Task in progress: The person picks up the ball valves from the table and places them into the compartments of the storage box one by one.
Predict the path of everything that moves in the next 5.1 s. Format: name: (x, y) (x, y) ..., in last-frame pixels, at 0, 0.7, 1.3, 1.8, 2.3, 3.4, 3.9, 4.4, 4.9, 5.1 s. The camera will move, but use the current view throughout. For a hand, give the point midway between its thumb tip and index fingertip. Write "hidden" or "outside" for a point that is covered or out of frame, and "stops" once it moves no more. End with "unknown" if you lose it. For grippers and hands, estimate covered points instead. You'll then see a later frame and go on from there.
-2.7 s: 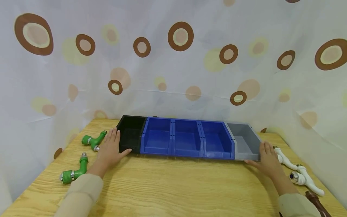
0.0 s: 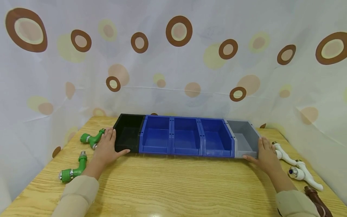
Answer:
left hand: (128, 138) (127, 140) (127, 140) (126, 141) (126, 142) stops
right hand: (252, 145) (252, 147) (253, 147) (253, 147) (253, 148) (254, 150) (254, 151) stops

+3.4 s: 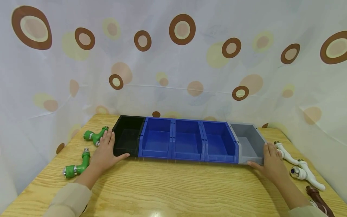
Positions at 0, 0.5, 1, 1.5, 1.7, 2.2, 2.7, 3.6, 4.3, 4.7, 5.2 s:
right hand: (256, 150) (257, 152) (257, 152) (258, 153) (258, 153) (258, 155) (259, 157) stops

